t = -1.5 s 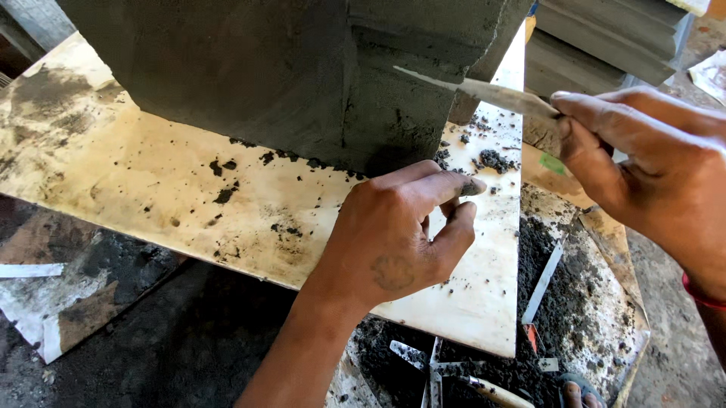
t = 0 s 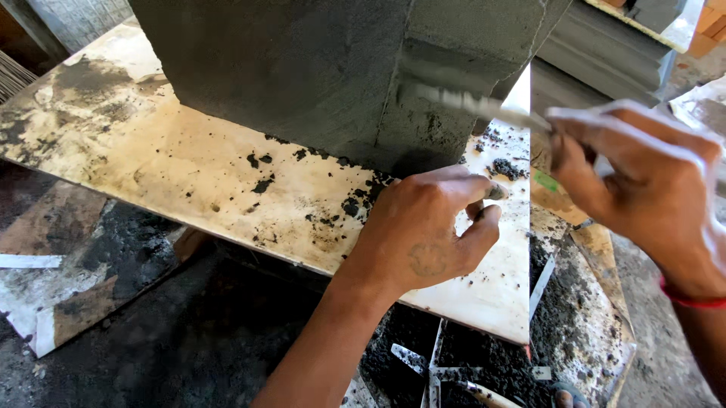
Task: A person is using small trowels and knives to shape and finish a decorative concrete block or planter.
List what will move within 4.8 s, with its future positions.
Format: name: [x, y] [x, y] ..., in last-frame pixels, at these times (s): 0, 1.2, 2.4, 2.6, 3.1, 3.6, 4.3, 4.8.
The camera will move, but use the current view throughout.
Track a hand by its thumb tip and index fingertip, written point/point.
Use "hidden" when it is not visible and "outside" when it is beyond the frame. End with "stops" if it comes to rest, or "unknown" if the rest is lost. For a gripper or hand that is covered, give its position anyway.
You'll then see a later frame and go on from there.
long double-ended carving knife: [522, 118] hidden [600, 269] [605, 276] [600, 257] [676, 239] outside outside
L-shaped metal try square: [439, 375] outside hidden hidden hidden [705, 258] [651, 174] [604, 175]
left hand: [496, 213]/[484, 211] [479, 355]/[471, 353] [452, 386]/[461, 371] [465, 384]/[466, 371] unknown
right hand: [555, 136]/[553, 122] [713, 269]/[710, 290] [623, 286]/[613, 283] [627, 294]/[614, 291] [601, 281]/[605, 258] [675, 270]/[660, 251] outside outside

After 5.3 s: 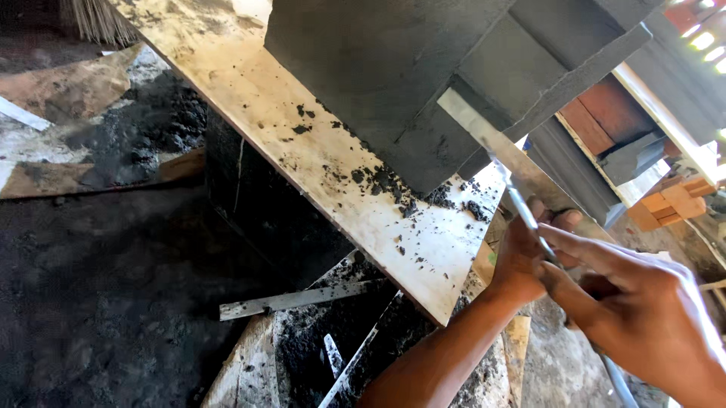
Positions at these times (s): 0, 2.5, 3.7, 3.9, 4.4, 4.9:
long double-ended carving knife: [533, 227] [547, 313] [496, 164] stops
L-shaped metal try square: [533, 176] [450, 370] outside stops
left hand: [576, 220]/[551, 227] [501, 399]/[494, 398] [477, 193]/[496, 177] [468, 195]/[491, 179] [466, 199]/[488, 174] [465, 204]/[489, 167]
right hand: [543, 275]/[538, 236] [567, 372]/[565, 320] [508, 185]/[513, 173] [501, 181]/[510, 167] [503, 180]/[506, 168] [509, 183]/[509, 171]

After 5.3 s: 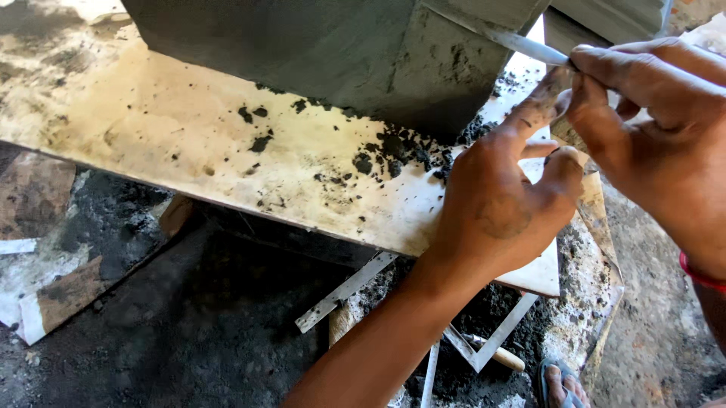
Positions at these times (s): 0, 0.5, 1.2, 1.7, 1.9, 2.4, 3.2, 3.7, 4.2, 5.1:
long double-ended carving knife: [547, 54] [553, 54] [587, 60] [669, 87] [666, 56] [642, 39] [630, 41] [639, 33] [627, 36] [609, 29]
left hand: [566, 158]/[559, 72] [580, 157]/[585, 110] [598, 146]/[591, 101] [634, 153]/[625, 102] [632, 154]/[618, 110] [624, 153]/[616, 117] [630, 155]/[616, 115] [621, 155]/[615, 114] [621, 154]/[618, 111] [611, 156]/[603, 115]
right hand: [577, 79]/[580, 50] [584, 74]/[579, 58] [617, 86]/[618, 66] [704, 135]/[704, 89] [698, 73]/[702, 50] [678, 57]/[680, 42] [663, 60]/[667, 37] [680, 45]/[673, 29] [666, 54]/[658, 37] [643, 45]/[638, 27]

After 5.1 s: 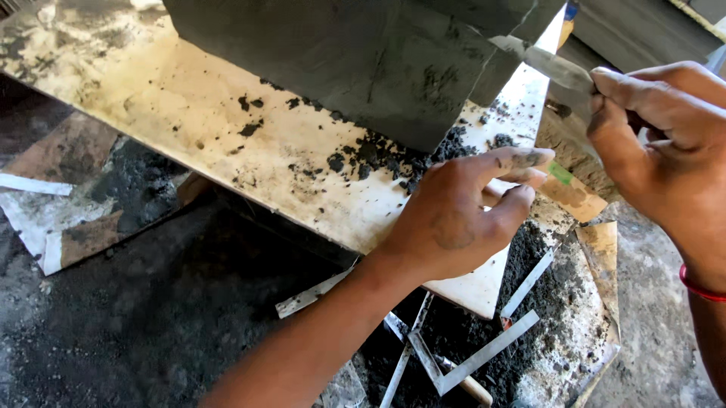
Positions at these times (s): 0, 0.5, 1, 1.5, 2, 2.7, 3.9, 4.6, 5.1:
long double-ended carving knife: [569, 75] [565, 75] [556, 75] [553, 74] [546, 63] [531, 58] [524, 59] [524, 66] [570, 77]
left hand: [534, 192]/[547, 154] [530, 200]/[543, 185] [528, 196]/[547, 174] [528, 199]/[548, 181] [534, 193]/[540, 179] [534, 194]/[550, 174] [531, 205]/[546, 189] [526, 206]/[551, 185] [532, 207]/[546, 183]
right hand: [598, 95]/[597, 77] [593, 99]/[592, 79] [589, 94]/[584, 76] [585, 95]/[580, 77] [574, 84]/[570, 66] [563, 83]/[555, 63] [554, 77]/[549, 59] [554, 82]/[545, 71] [603, 93]/[598, 75]

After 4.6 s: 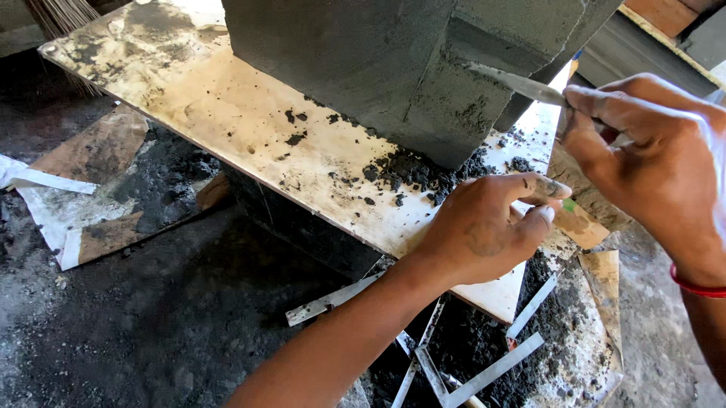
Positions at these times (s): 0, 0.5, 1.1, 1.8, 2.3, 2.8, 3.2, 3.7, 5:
long double-ended carving knife: [544, 93] [584, 104] [551, 113] [577, 110] [573, 109] [569, 109] [558, 104] [552, 88] [400, 157]
left hand: [546, 212]/[566, 197] [551, 213]/[562, 196] [561, 213]/[562, 205] [559, 208]/[571, 196] [553, 211]/[561, 199] [550, 213]/[554, 199] [549, 206]/[561, 193] [545, 208]/[558, 195] [416, 132]/[409, 133]
right hand: [571, 107]/[563, 98] [613, 119]/[609, 104] [582, 129]/[579, 121] [599, 126]/[595, 147] [605, 121]/[590, 125] [597, 125]/[590, 111] [582, 123]/[581, 109] [576, 111]/[576, 91] [386, 179]/[372, 203]

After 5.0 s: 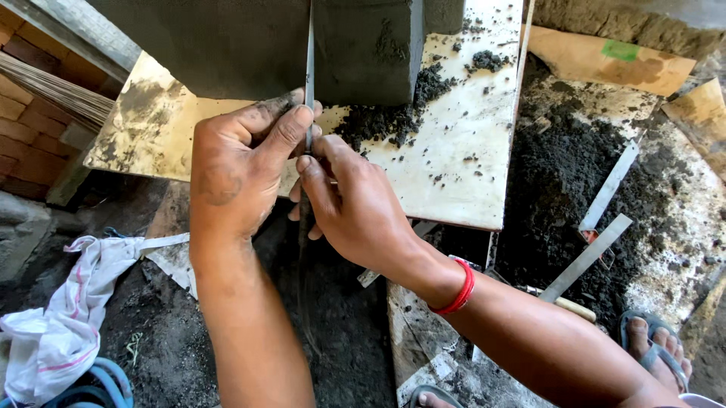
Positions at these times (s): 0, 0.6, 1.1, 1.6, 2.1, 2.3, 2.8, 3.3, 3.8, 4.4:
long double-ended carving knife: [309, 136] [309, 127] [315, 135] [314, 119] [316, 124] [317, 125] [321, 135] [323, 146] [319, 129] [322, 136]
left hand: [306, 111]/[316, 108] [307, 105]/[308, 89] [312, 113]/[317, 106] [313, 100]/[316, 84] [316, 112]/[311, 89] [317, 113]/[314, 91] [319, 123]/[322, 110] [322, 135]/[317, 120] [320, 120]/[318, 101] [321, 127]/[321, 118]
right hand: [303, 162]/[304, 185] [306, 155]/[306, 174] [308, 162]/[310, 187] [307, 141]/[315, 171] [310, 145]/[319, 181] [309, 146]/[317, 180] [313, 156]/[319, 195] [314, 173]/[325, 201] [312, 148]/[325, 184] [313, 155]/[321, 192]

